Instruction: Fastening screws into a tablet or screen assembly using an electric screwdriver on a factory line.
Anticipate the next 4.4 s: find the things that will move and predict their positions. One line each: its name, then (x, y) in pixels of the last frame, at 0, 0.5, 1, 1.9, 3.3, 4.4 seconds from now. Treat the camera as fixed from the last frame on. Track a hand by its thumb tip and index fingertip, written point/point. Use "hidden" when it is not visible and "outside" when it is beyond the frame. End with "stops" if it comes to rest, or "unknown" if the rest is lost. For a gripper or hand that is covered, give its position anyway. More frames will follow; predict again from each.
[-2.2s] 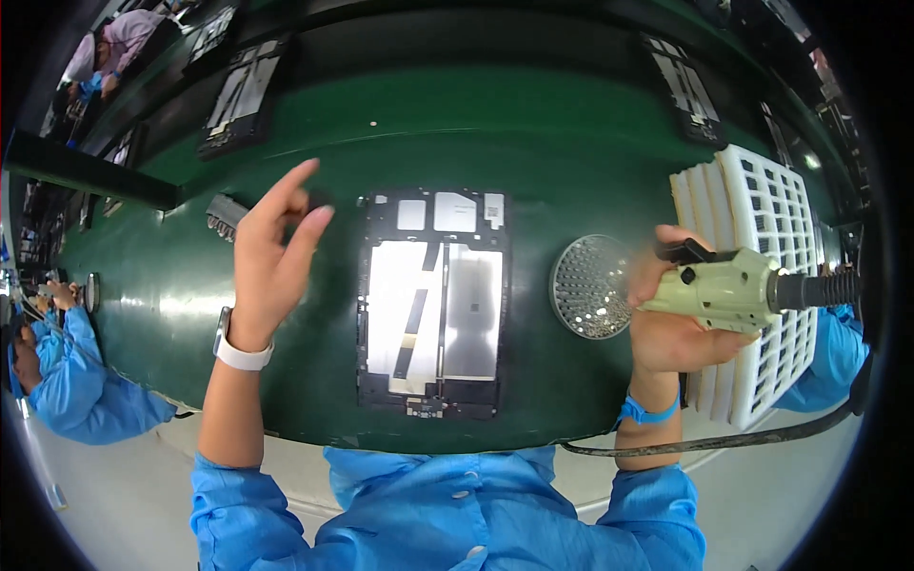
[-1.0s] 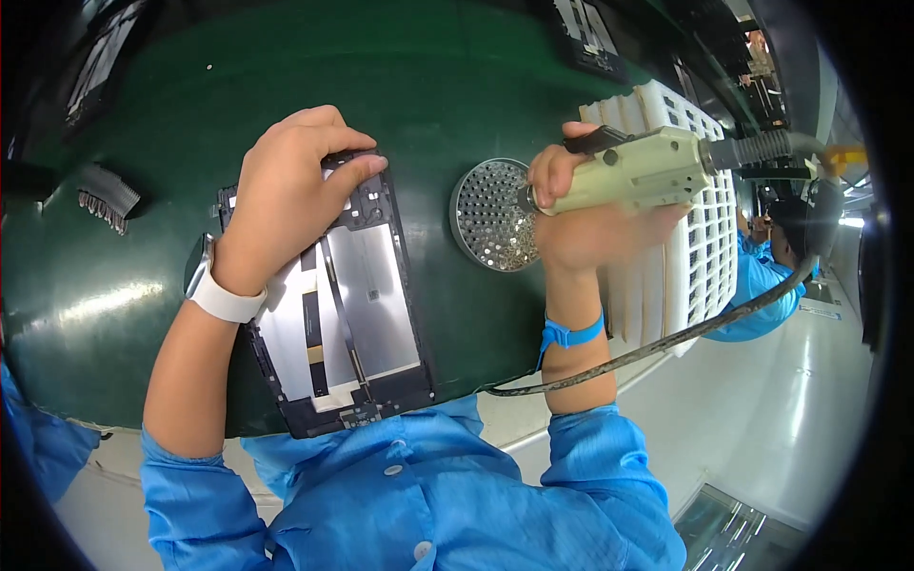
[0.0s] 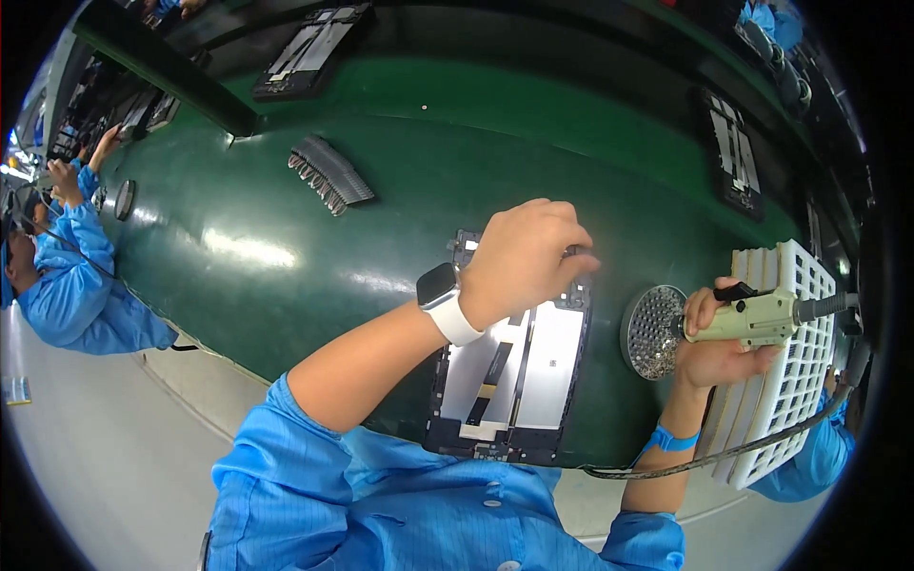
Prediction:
pale green electric screwdriver: (750, 317) (783, 325) (711, 313) (784, 336) (786, 324) (709, 336)
black and silver tablet assembly: (511, 350) (501, 389) stops
left hand: (590, 264)/(581, 249) (574, 302)/(572, 297) (571, 300)/(572, 296) (572, 299)/(571, 294) (568, 297)/(566, 292) (557, 323)/(571, 308)
right hand: (779, 355)/(721, 275) (813, 374)/(745, 247) (764, 378)/(653, 256) (817, 387)/(757, 270) (812, 388)/(767, 262) (764, 401)/(648, 288)

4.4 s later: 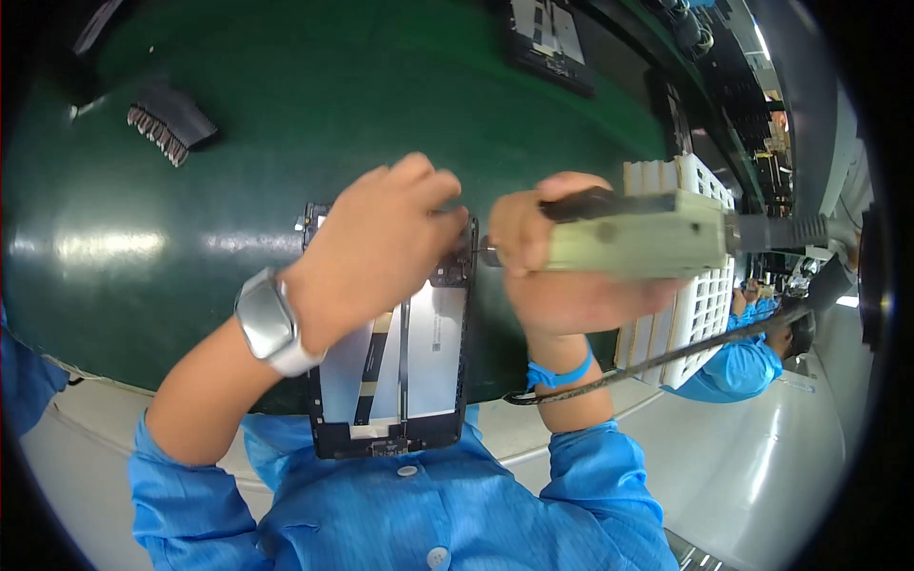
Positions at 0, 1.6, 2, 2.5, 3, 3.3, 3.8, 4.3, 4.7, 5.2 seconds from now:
pale green electric screwdriver: (636, 238) (624, 243) (603, 258) (594, 248) (590, 254) (593, 258) (605, 242) (582, 244) (686, 243) (634, 218)
black and silver tablet assembly: (391, 335) (389, 310) (391, 310) (388, 309) (389, 310) (391, 311) (381, 336) (381, 336) (352, 263) outside
left hand: (440, 246)/(453, 226) (435, 448)/(448, 427) (437, 446)/(450, 430) (441, 450)/(448, 417) (441, 450)/(448, 417) (395, 467)/(410, 451) (357, 454)/(310, 364) (358, 447)/(318, 355) (281, 402)/(242, 281) (179, 8)/outside
right hand: (705, 304)/(557, 188) (704, 278)/(546, 180) (703, 298)/(529, 196) (699, 315)/(517, 191) (696, 312)/(520, 202) (705, 297)/(512, 192) (682, 279)/(513, 194) (653, 269)/(504, 206) (715, 277)/(652, 176) (686, 256)/(586, 162)

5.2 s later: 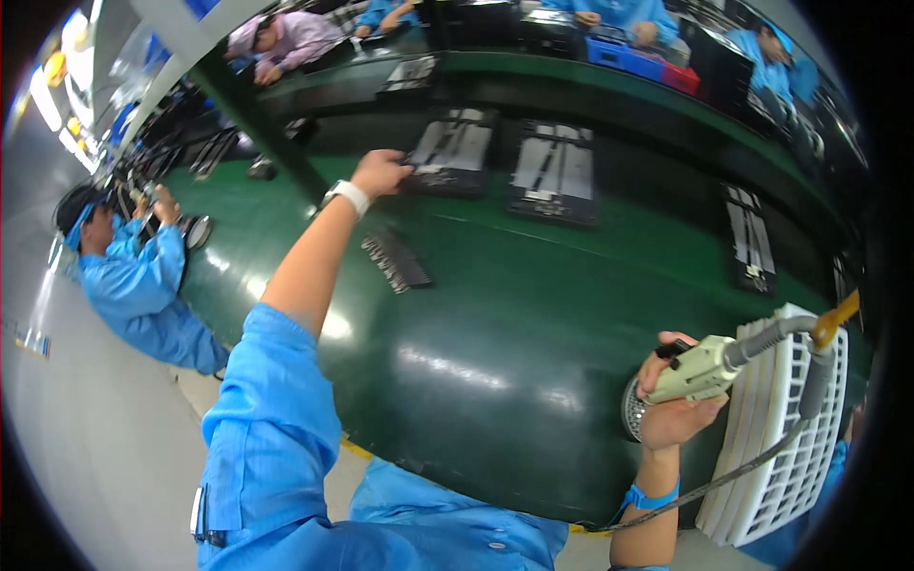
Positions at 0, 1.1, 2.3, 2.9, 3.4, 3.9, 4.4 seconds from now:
pale green electric screwdriver: (695, 371) (719, 375) (747, 371) (745, 368) (758, 387) (752, 387) (753, 379)
black and silver tablet assembly: (451, 151) (421, 154) stops
black and silver tablet assembly: (554, 173) (531, 341) (551, 340) (551, 340) (551, 340) (534, 345) (510, 429)
left hand: (407, 168)/(403, 155) (514, 365)/(495, 302) (437, 337)/(442, 300) (416, 274)/(428, 260) (523, 272)/(528, 250) (597, 269)/(595, 253) (579, 349)/(581, 342)
right hand: (730, 398)/(670, 330) (745, 404)/(697, 329) (705, 353)/(712, 343) (707, 353)/(710, 340) (711, 363)/(724, 348) (701, 361)/(719, 344) (701, 353)/(709, 335)

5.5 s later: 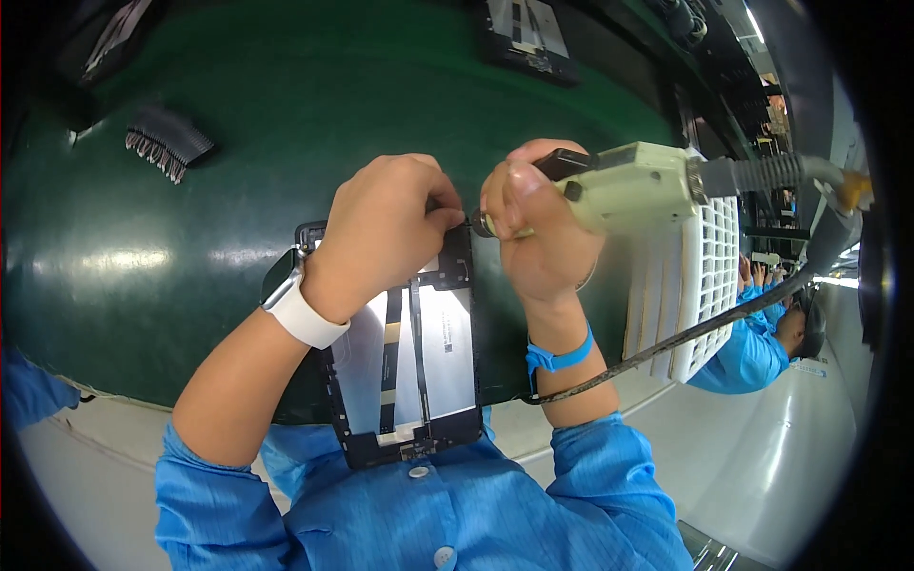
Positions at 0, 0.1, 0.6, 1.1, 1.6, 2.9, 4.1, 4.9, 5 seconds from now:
pale green electric screwdriver: (621, 190) (645, 195) (684, 199) (672, 191) (686, 232) (626, 231) (620, 234) (608, 221) (617, 222)
black and silver tablet assembly: (400, 343) (394, 346) (393, 339) (396, 337) (393, 348) (396, 342) (431, 367) (496, 362) (495, 363)
left hand: (446, 216)/(446, 214) (445, 217)/(442, 214) (431, 216)/(433, 210) (430, 218)/(432, 212) (435, 215)/(437, 207) (447, 212)/(446, 212) (431, 255)/(432, 221) (288, 436)/(261, 393) (332, 444)/(291, 388)
right hand: (509, 171)/(524, 157) (545, 171)/(549, 150) (640, 165)/(638, 163) (625, 162)/(620, 153) (592, 208)/(587, 176) (508, 227)/(514, 185) (546, 223)/(562, 200) (560, 219)/(579, 198) (564, 215)/(584, 194)

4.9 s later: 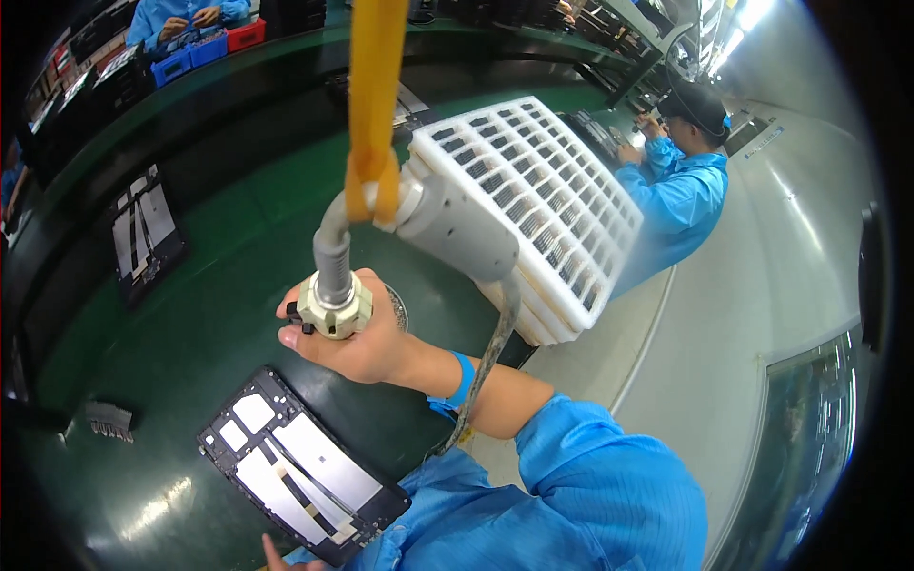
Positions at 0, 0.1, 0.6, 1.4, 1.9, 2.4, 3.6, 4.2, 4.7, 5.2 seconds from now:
pale green electric screwdriver: (336, 303) (344, 296) (353, 284) (331, 307) (362, 280) (418, 230) (405, 268) (434, 275) (441, 277) (288, 300)
black and silver tablet assembly: (303, 468) (302, 469) (144, 392) (56, 308) (46, 348) stops
black and silver tablet assembly: (144, 231) (144, 231) (144, 231) (144, 231) (118, 234) (162, 337) (239, 398) (256, 403) (254, 400) (298, 463)
left hand: (306, 563)/(271, 543) (330, 555)/(279, 530) (125, 483)/(110, 443) (38, 354)/(41, 349) (125, 269)/(93, 259) (139, 362)/(128, 339) (127, 410)/(120, 400) (224, 292)/(215, 287) (225, 296)/(214, 290) (265, 358)/(263, 358)
right hand: (287, 342)/(289, 315) (289, 336)/(291, 309) (294, 318)/(296, 293) (307, 325)/(300, 293) (309, 304)/(315, 282) (335, 269)/(345, 247) (341, 302)/(347, 284) (363, 306)/(363, 275) (373, 299)/(364, 271) (247, 339)/(235, 305)

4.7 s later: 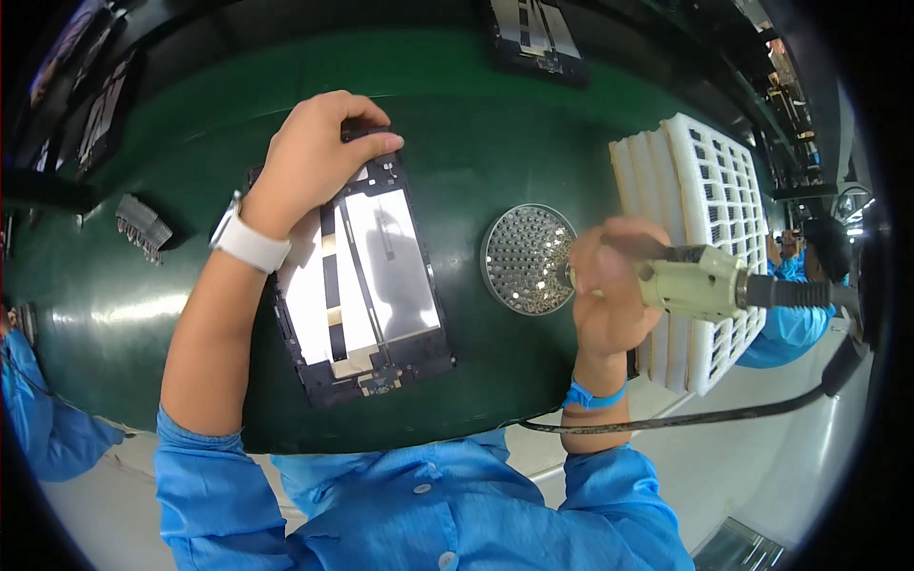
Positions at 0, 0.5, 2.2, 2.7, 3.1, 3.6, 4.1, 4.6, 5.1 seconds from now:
pale green electric screwdriver: (688, 283) (644, 229) (564, 175) (677, 200) (669, 200) (670, 200) (740, 242) (546, 256) (530, 260)
black and silver tablet assembly: (357, 271) (363, 363) (369, 367) (363, 363) (363, 365) (361, 365) (369, 371) stops
left hand: (389, 137)/(376, 123) (406, 233)/(402, 230) (404, 240)/(401, 234) (392, 242)/(389, 236) (395, 241)/(391, 238) (393, 242)/(384, 237) (404, 239)/(399, 233) (404, 240)/(400, 236) (397, 234)/(394, 236)
right hand: (607, 254)/(608, 218) (493, 221)/(504, 165) (447, 182)/(461, 156) (615, 167)/(616, 160) (615, 170)/(614, 166) (613, 170)/(610, 165) (674, 186)/(660, 146) (411, 256)/(417, 217) (396, 261)/(401, 223)

